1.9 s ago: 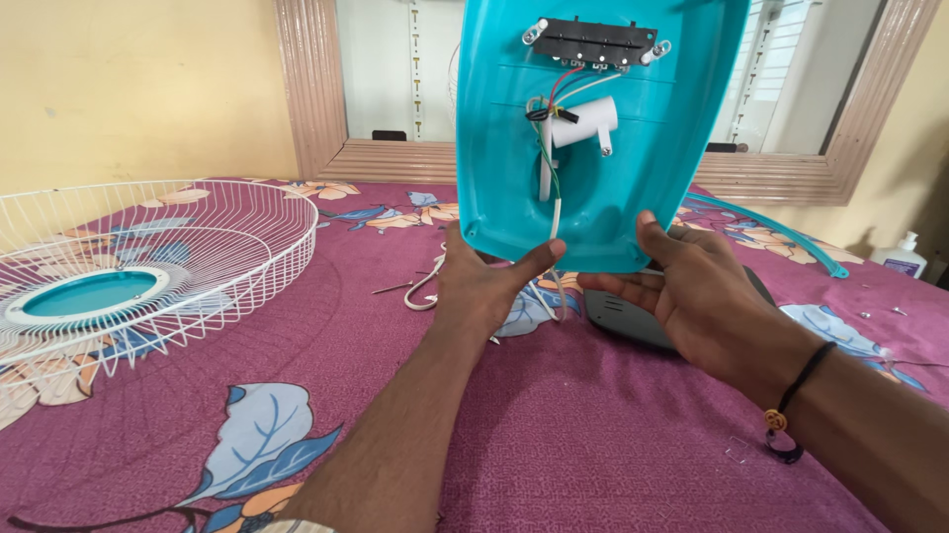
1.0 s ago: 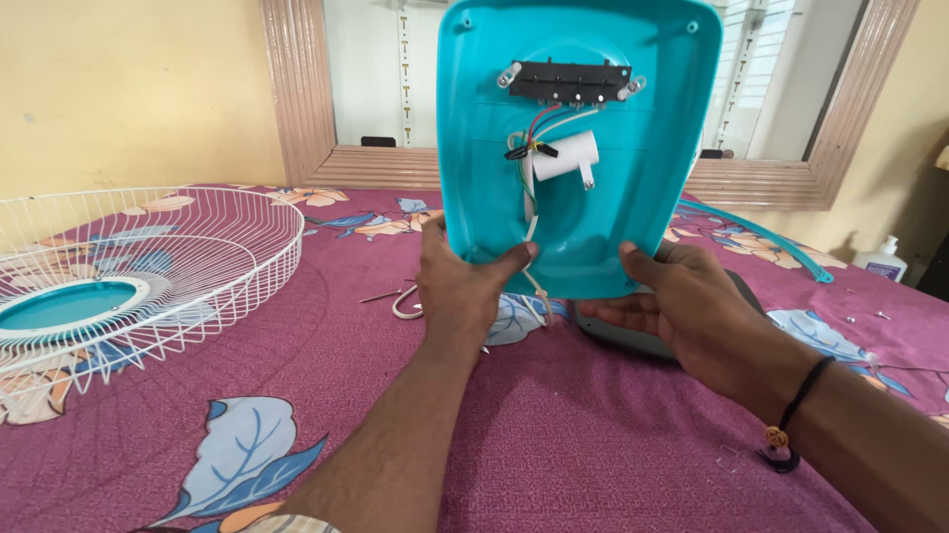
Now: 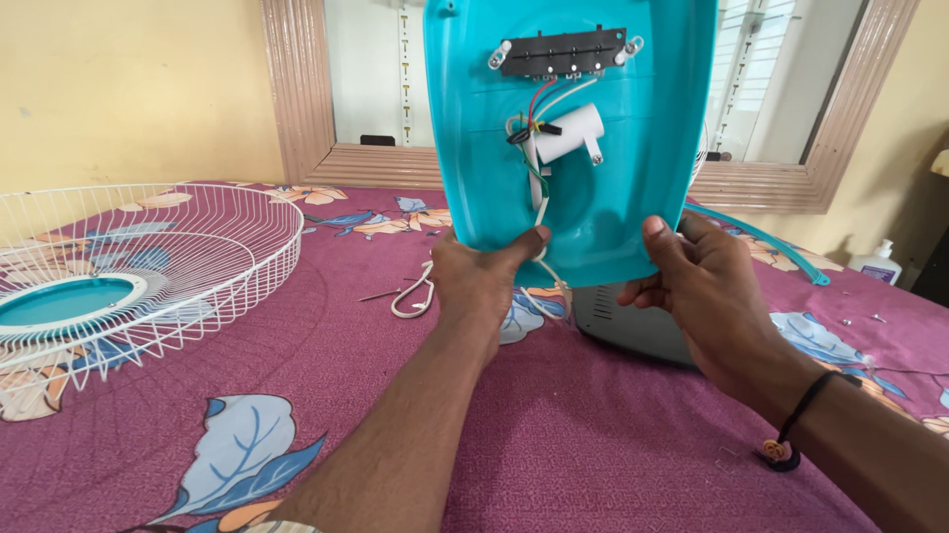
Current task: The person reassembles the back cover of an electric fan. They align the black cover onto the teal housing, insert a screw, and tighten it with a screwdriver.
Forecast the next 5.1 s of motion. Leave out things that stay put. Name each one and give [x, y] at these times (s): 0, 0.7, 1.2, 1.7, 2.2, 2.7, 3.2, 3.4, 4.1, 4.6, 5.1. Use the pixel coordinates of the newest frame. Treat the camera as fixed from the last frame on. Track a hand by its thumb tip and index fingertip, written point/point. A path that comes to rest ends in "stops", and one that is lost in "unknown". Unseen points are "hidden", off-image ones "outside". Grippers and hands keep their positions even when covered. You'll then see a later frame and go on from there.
teal fan housing: [566, 133] [537, 147] [542, 150] [509, 144] [480, 141] [505, 144] [448, 141] [427, 137] [440, 94] [453, 87] [593, 138]
black vented cover: [645, 318] [645, 318] [654, 309] [699, 295] [755, 247] [737, 179] [641, 135] [612, 139] [608, 133] [602, 148] [604, 149]
left hand: [548, 240]/[519, 233] [533, 242]/[506, 235] [538, 251]/[504, 245] [519, 240]/[490, 233] [508, 234]/[474, 226] [521, 241]/[494, 239] [489, 246]/[479, 239] [486, 256]/[480, 248] [511, 235]/[479, 204] [480, 173]/[460, 190] [517, 189]/[456, 203]
right hand: [650, 221]/[624, 236] [738, 305]/[770, 285] [696, 325]/[748, 293] [780, 302]/[765, 309] [834, 303]/[805, 319] [799, 207]/[727, 212] [729, 176]/[708, 186] [699, 176]/[683, 196] [689, 173]/[684, 187] [688, 185]/[686, 199] [697, 188]/[700, 203]

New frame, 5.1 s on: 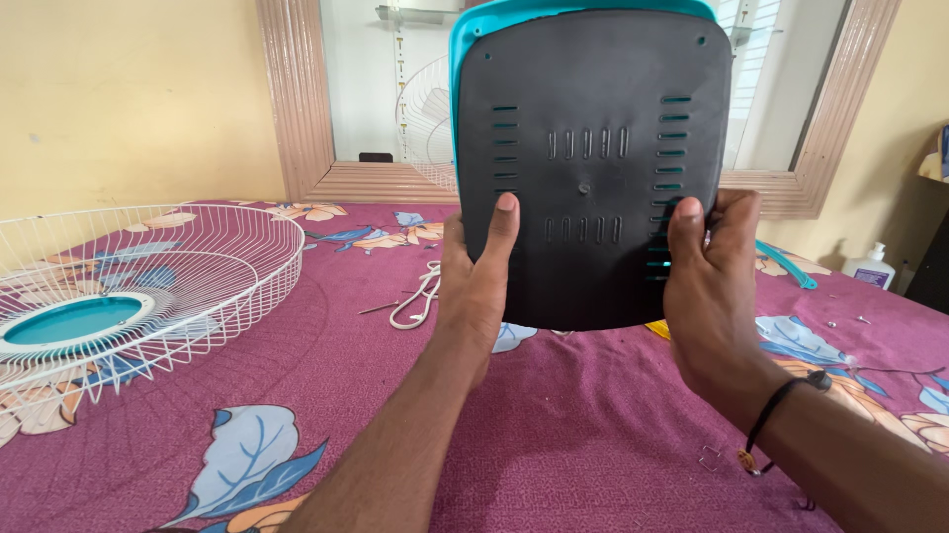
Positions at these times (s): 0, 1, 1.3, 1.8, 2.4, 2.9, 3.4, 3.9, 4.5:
teal fan housing: [584, 155] [582, 157] [565, 157] [527, 161] [543, 158] [530, 160] [540, 160] [535, 160] [548, 151]
black vented cover: [587, 172] [577, 167] [562, 166] [524, 168] [541, 164] [529, 167] [540, 166] [535, 164] [548, 155]
left hand: [511, 207]/[454, 220] [491, 202]/[455, 224] [486, 195]/[452, 226] [457, 205]/[457, 215] [484, 197]/[437, 188] [468, 204]/[411, 177] [472, 195]/[410, 163] [471, 195]/[401, 169] [484, 187]/[420, 150]
right hand: [686, 202]/[691, 216] [669, 203]/[685, 175] [660, 194]/[651, 162] [639, 152]/[613, 113] [610, 213]/[642, 132] [609, 178]/[621, 111] [618, 195]/[665, 88] [614, 180]/[659, 81] [644, 138]/[662, 82]

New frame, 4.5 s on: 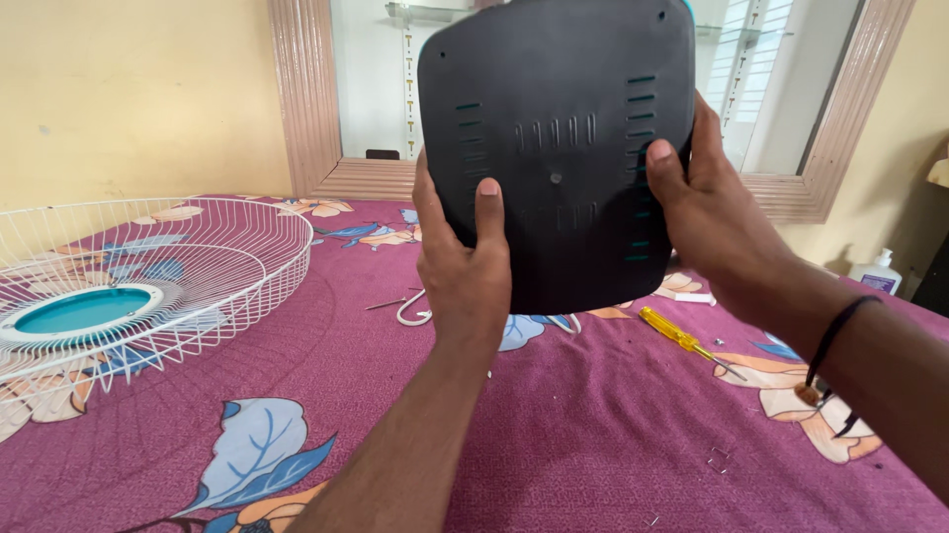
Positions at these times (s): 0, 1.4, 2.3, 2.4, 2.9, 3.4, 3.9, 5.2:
teal fan housing: [556, 151] [584, 185] [603, 208] [597, 208] [587, 208] [588, 208] [568, 208] [532, 216]
black vented cover: [556, 155] [583, 190] [601, 214] [596, 213] [587, 212] [587, 213] [570, 212] [533, 216]
left hand: [492, 187]/[427, 149] [532, 201]/[511, 208] [560, 227]/[526, 221] [548, 199]/[486, 192] [563, 106]/[526, 138] [554, 157]/[500, 153] [554, 222]/[519, 217] [663, 306]/[687, 266]
right hand: [653, 139]/[671, 83] [693, 186]/[631, 181] [703, 211]/[641, 214] [702, 213]/[638, 209] [694, 208]/[637, 209] [693, 216]/[640, 204] [725, 273]/[729, 249] [813, 339]/[806, 341]

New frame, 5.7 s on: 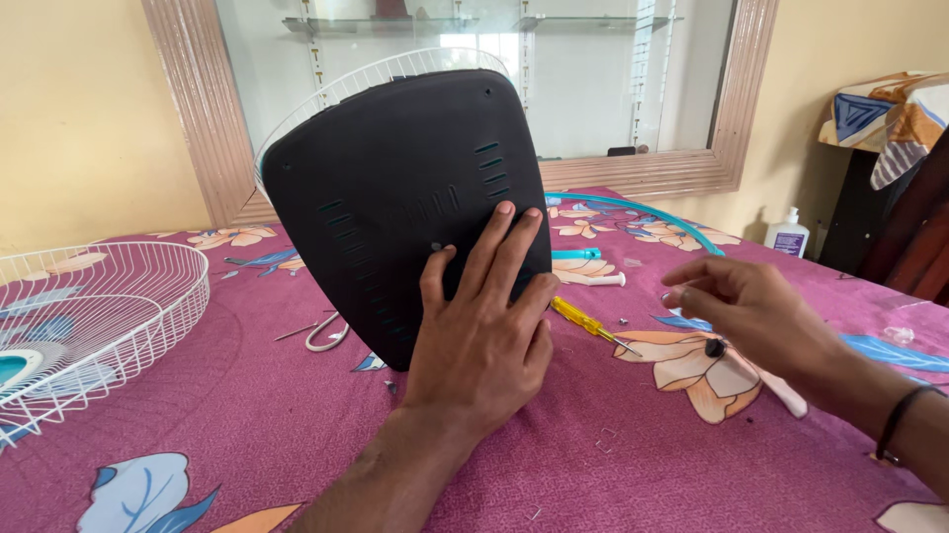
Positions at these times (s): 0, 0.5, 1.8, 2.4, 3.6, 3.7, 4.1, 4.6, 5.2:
teal fan housing: [415, 212] [393, 210] [379, 209] stops
black vented cover: [415, 215] [393, 213] [379, 211] stops
small black rubber foot: [713, 348] [713, 348] [713, 348] [697, 344] [671, 292] stops
small silver screw: [623, 321] [623, 321] hidden hidden [662, 295] [663, 296] [664, 297] [664, 297] [638, 280]
left hand: [541, 322]/[544, 290] [532, 336]/[531, 293] [622, 319]/[603, 307] [616, 323]/[610, 319] [657, 285]/[659, 287] [658, 287]/[660, 289] [659, 291]/[662, 293] [656, 292]/[658, 294] [657, 284]/[656, 285]
right hand: [672, 296]/[669, 292] [643, 299]/[643, 292] [732, 322]/[730, 310] [703, 351]/[699, 343] [688, 293]/[690, 296] [680, 296]/[682, 297] [681, 300]/[675, 292] [684, 304]/[674, 296] [683, 295]/[674, 290]

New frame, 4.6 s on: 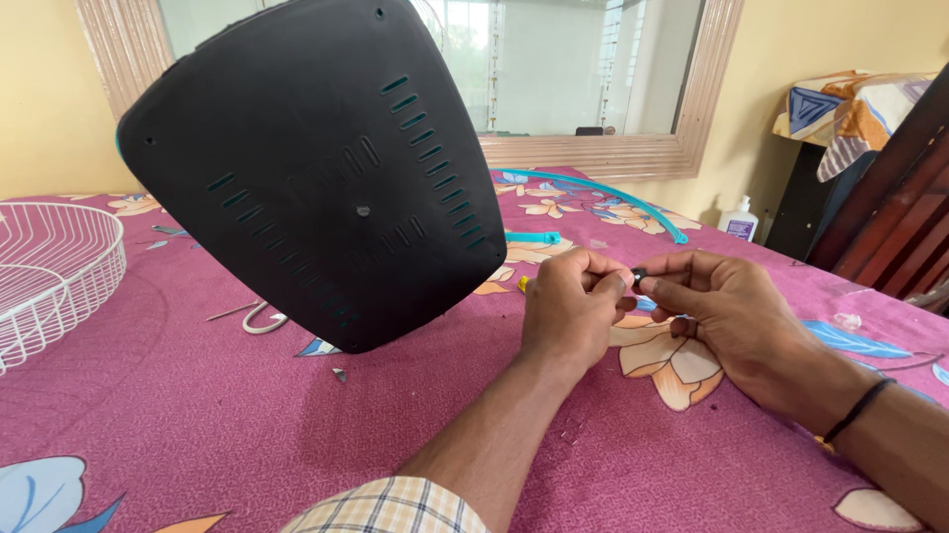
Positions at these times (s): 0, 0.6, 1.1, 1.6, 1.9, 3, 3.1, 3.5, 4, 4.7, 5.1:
small black rubber foot: [638, 277] [636, 272] [590, 234] [472, 222] [466, 212] [472, 223] [471, 224] [470, 226] [471, 228] [477, 230] [479, 228]
small silver screw: [632, 278] [608, 261] [582, 242] [455, 226] [449, 210] hidden hidden [456, 226] [457, 227] [462, 232] hidden
left hand: [624, 273]/[626, 276] [627, 265]/[624, 266] [573, 241]/[575, 249] [442, 226]/[464, 232] [432, 208]/[454, 215] [453, 219]/[450, 225] [451, 228]/[439, 216] [444, 217]/[452, 211] [446, 221]/[450, 213] [453, 224]/[454, 232] [453, 225]/[452, 230]
right hand: [651, 286]/[641, 278] [650, 277]/[641, 271] [609, 243]/[590, 230] [485, 234]/[471, 213] [478, 227]/[465, 203] [476, 234]/[465, 218] [479, 235]/[468, 215] [479, 234]/[467, 215] [480, 237]/[464, 222] [481, 243]/[473, 224] [480, 241]/[475, 231]

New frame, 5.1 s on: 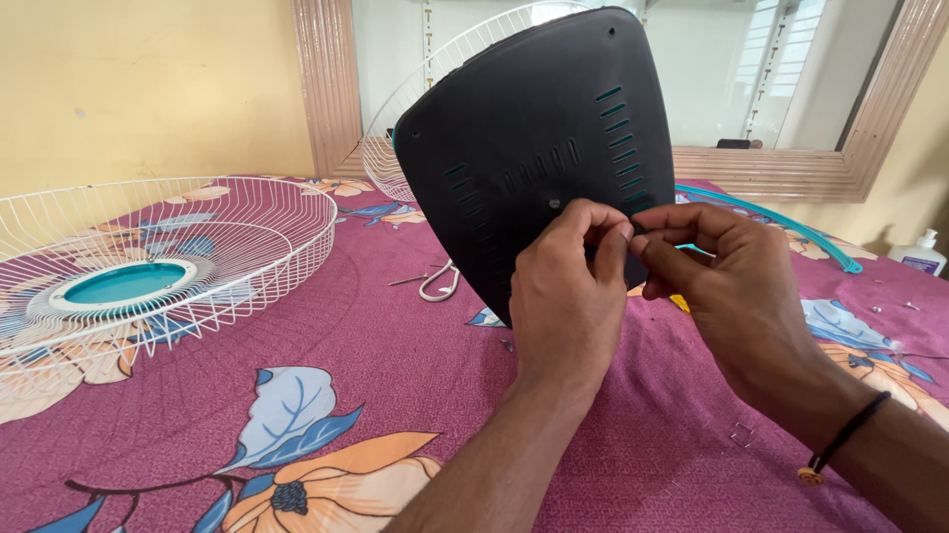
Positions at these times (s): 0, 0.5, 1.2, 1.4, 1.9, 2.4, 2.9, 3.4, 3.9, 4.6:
small black rubber foot: [636, 230] [639, 231] [638, 227] [643, 226] [637, 232] [635, 231] [668, 192] [699, 62] [646, 37] [612, 37]
left hand: [626, 222]/[621, 227] [629, 230]/[613, 220] [638, 233]/[635, 232] [643, 230]/[639, 221] [619, 225]/[627, 219] [616, 222]/[626, 228] [540, 171]/[527, 145] [579, 43]/outside [605, 56]/[568, 42] [596, 53]/[573, 29]
right hand: [640, 242]/[632, 232] [647, 243]/[635, 228] [656, 235]/[640, 230] [656, 234]/[634, 231] [648, 237]/[633, 230] [646, 236]/[625, 235] [681, 195]/[669, 214] [704, 63]/[696, 74] [650, 44]/[654, 46] [617, 46]/[631, 33]

